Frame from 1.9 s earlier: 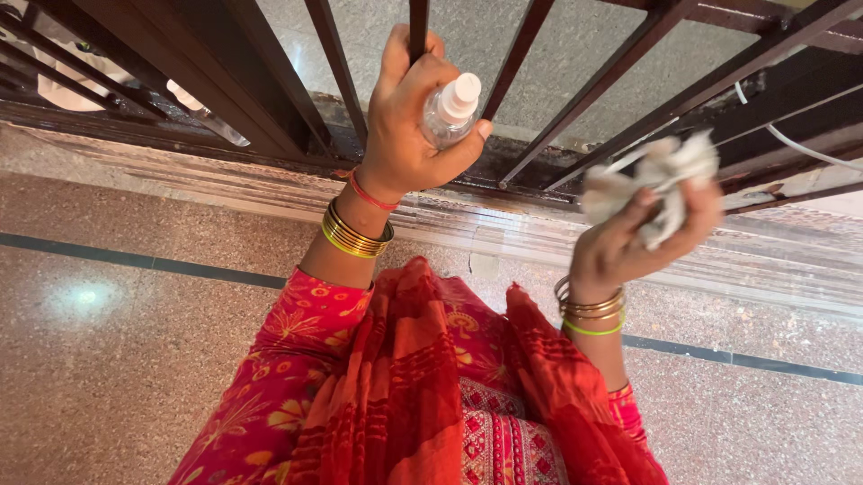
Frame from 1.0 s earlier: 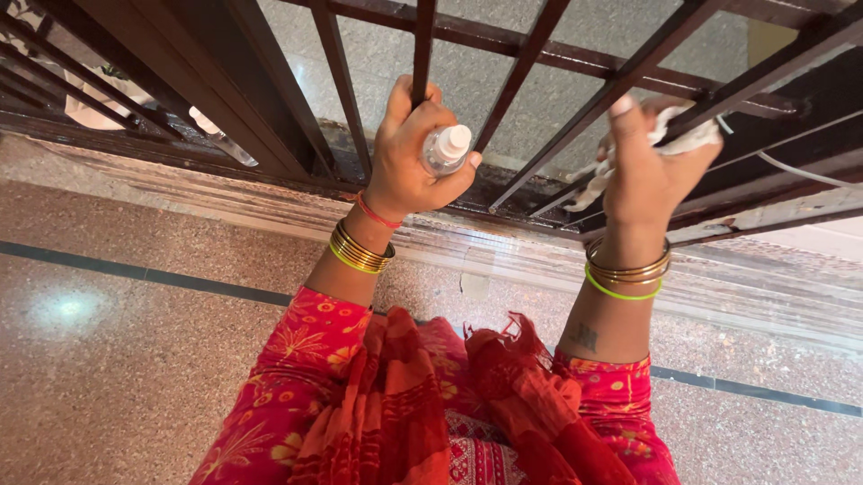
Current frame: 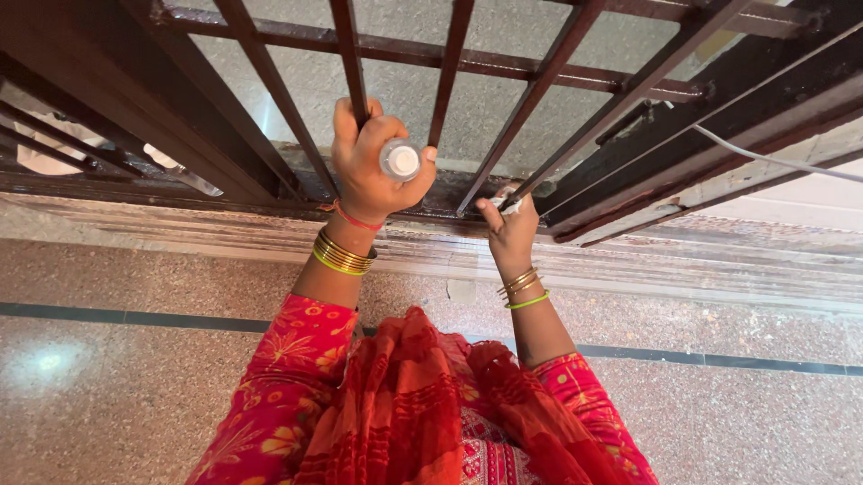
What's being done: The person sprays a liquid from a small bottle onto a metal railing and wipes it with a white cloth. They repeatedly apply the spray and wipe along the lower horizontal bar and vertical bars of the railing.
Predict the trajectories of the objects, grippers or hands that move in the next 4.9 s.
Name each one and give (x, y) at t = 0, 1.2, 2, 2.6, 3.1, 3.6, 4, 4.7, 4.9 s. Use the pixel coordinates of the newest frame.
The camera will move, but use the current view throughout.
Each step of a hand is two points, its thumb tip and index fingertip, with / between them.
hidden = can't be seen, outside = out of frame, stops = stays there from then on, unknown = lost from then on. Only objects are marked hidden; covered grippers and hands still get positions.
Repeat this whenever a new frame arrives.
white cloth: (507, 201) (608, 169) (544, 207) (637, 127) (716, 84) (620, 131) (542, 192) (541, 211) (541, 222)
right hand: (479, 197)/(503, 195) (575, 161)/(639, 157) (522, 191)/(535, 189) (624, 108)/(650, 87) (710, 78)/(750, 8) (613, 134)/(624, 109) (529, 185)/(541, 181) (536, 210)/(549, 201) (535, 220)/(548, 211)

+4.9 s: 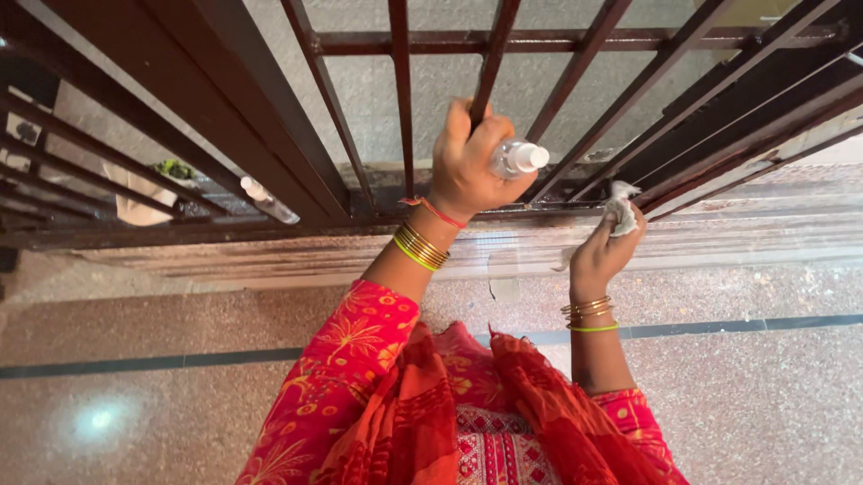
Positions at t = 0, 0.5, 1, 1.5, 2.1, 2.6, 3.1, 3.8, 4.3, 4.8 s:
small clear spray bottle: (516, 159) (517, 165) (520, 166) (526, 161) (527, 162) (527, 161) (521, 158) (495, 153) (492, 139) (488, 140)
white cloth: (619, 210) (572, 196) (589, 187) (715, 88) (692, 110) (577, 190) (571, 193) (660, 199) (678, 143) (629, 158)
left hand: (535, 153)/(509, 132) (535, 157)/(501, 133) (531, 152)/(501, 130) (540, 153)/(508, 129) (534, 152)/(507, 132) (532, 150)/(505, 123) (528, 146)/(502, 123) (513, 140)/(494, 128) (508, 134)/(490, 117) (506, 135)/(488, 116)
right hand: (612, 208)/(625, 198) (552, 191)/(571, 181) (578, 170)/(591, 174) (682, 75)/(723, 42) (658, 83)/(686, 84) (560, 177)/(583, 174) (551, 189)/(572, 180) (662, 204)/(679, 184) (654, 149)/(703, 118) (612, 153)/(631, 140)

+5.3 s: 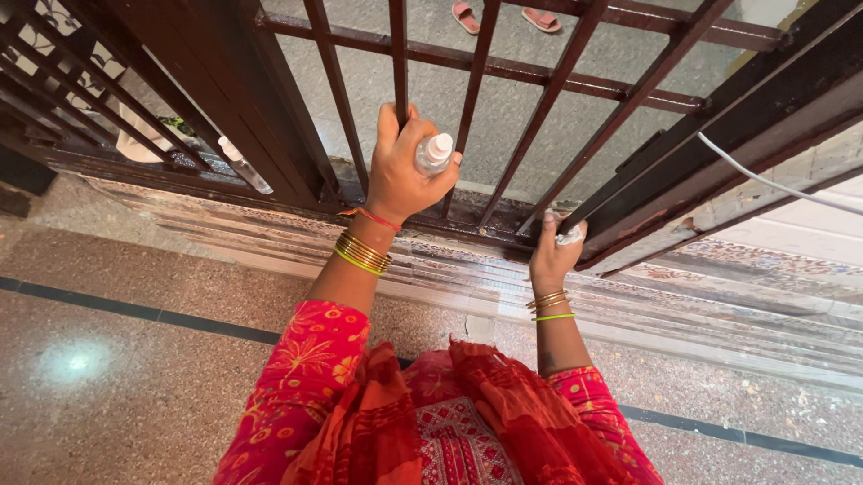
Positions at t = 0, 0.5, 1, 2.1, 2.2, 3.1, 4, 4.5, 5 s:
small clear spray bottle: (433, 154) (435, 155) (437, 158) (439, 159) (439, 160) (431, 176) (417, 186) (426, 194) (421, 192)
white cloth: (566, 232) (569, 228) (705, 137) (607, 204) (586, 219) (565, 239) (541, 224) (536, 241) (538, 245)
left hand: (453, 156)/(433, 132) (455, 156)/(435, 133) (458, 159)/(437, 136) (458, 163)/(438, 139) (457, 164)/(438, 140) (449, 185)/(435, 156) (429, 196)/(420, 162) (437, 206)/(427, 166) (424, 203)/(418, 171)
right hand: (549, 215)/(557, 218) (548, 211)/(560, 220) (659, 121)/(715, 94) (583, 186)/(598, 193) (566, 202)/(579, 208) (558, 235)/(569, 228) (533, 206)/(542, 209) (531, 221)/(536, 224) (536, 226)/(540, 229)

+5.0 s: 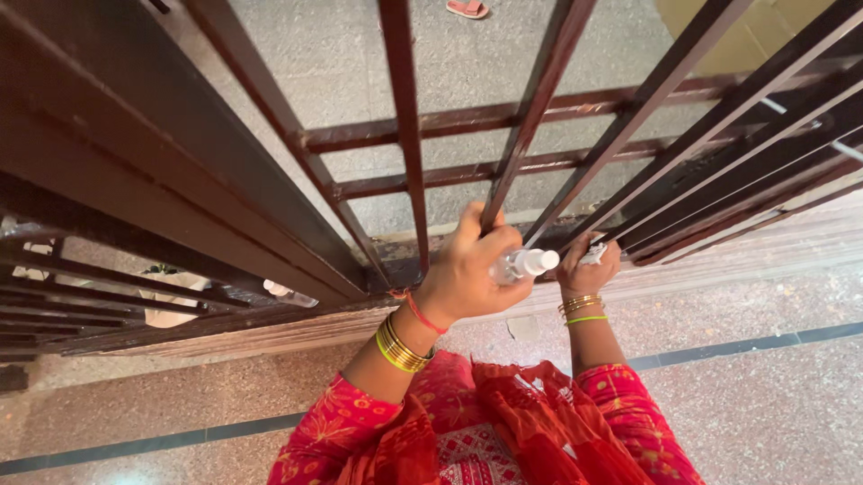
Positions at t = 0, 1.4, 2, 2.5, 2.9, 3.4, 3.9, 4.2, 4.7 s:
small clear spray bottle: (522, 265) (512, 246) (499, 245) (500, 241) (500, 239) (501, 242) (507, 241) (510, 247) (511, 251)
white cloth: (593, 252) (577, 246) (618, 213) (683, 183) (682, 177) (606, 222) (588, 238) (592, 249) (623, 251)
left hand: (526, 273)/(514, 247) (532, 249)/(515, 230) (522, 246)/(504, 226) (521, 244)/(506, 225) (522, 242)/(504, 222) (526, 244)/(506, 222) (531, 244)/(512, 228) (532, 245)/(515, 231) (534, 249)/(515, 237)
right hand: (584, 234)/(589, 236) (561, 232)/(570, 235) (578, 204)/(597, 213) (650, 159)/(678, 158) (641, 169)/(668, 177) (569, 217)/(587, 226) (558, 241)/(575, 233) (578, 252)/(585, 232) (613, 246)/(635, 243)

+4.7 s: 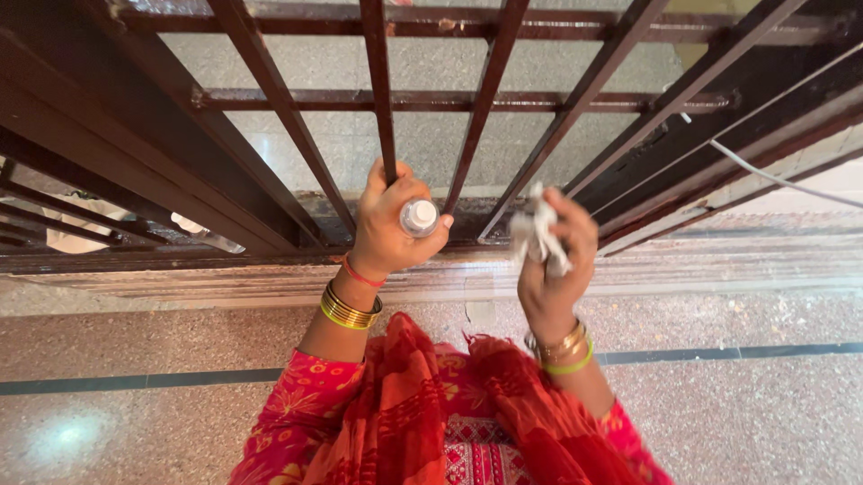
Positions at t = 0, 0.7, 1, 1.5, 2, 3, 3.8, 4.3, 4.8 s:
small clear spray bottle: (419, 217) (413, 215) (410, 211) (411, 198) (408, 203) (406, 212) (418, 209) (417, 213) (413, 218)
white cloth: (538, 230) (536, 151) (538, 144) (507, 176) (476, 221) (540, 339) (583, 160) (518, 217) (523, 221)
left hand: (445, 219)/(424, 202) (437, 216)/(415, 199) (436, 214)/(414, 194) (436, 210)/(414, 179) (432, 207)/(412, 184) (432, 210)/(410, 193) (441, 212)/(419, 192) (440, 213)/(418, 195) (439, 217)/(416, 198)
right hand: (531, 225)/(549, 222) (490, 143)/(514, 132) (491, 126)/(516, 128) (471, 168)/(491, 171) (456, 229)/(469, 209) (542, 333)/(547, 318) (582, 169)/(591, 150) (505, 211)/(521, 215) (511, 233)/(524, 213)

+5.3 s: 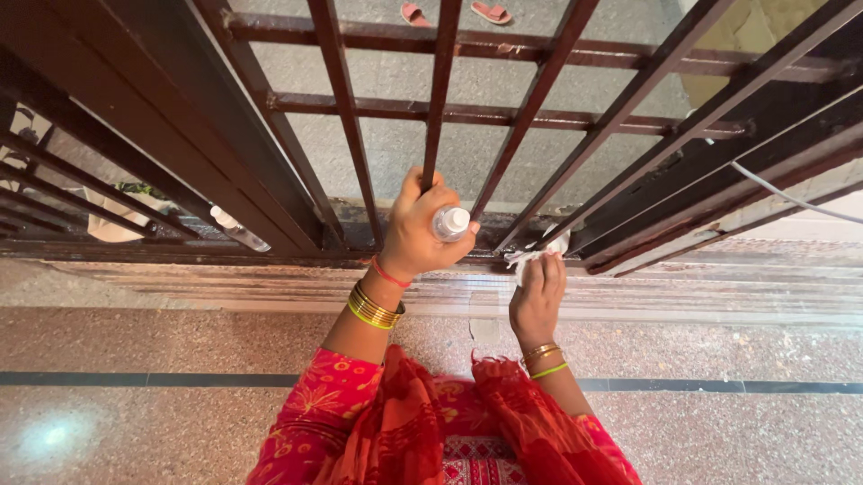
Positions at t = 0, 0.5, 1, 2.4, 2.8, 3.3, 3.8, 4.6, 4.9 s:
small clear spray bottle: (450, 224) (451, 226) (457, 225) (454, 221) (452, 216) (451, 218) (454, 219) (485, 244) (486, 243)
white cloth: (537, 253) (542, 257) (549, 251) (513, 251) (567, 270) (551, 255) (541, 223) (518, 224) hidden
left hand: (472, 225)/(454, 208) (473, 226)/(454, 210) (477, 226)/(458, 209) (478, 226)/(460, 208) (475, 223)/(458, 198) (476, 222)/(458, 205) (479, 220)/(459, 201) (503, 245)/(477, 212) (503, 241)/(478, 206)
right hand: (529, 275)/(532, 259) (546, 269)/(550, 251) (544, 273)/(549, 254) (513, 269)/(516, 243) (568, 284)/(586, 263) (538, 275)/(546, 254) (501, 271)/(532, 245) (464, 267)/(489, 235) (378, 281)/(383, 253)

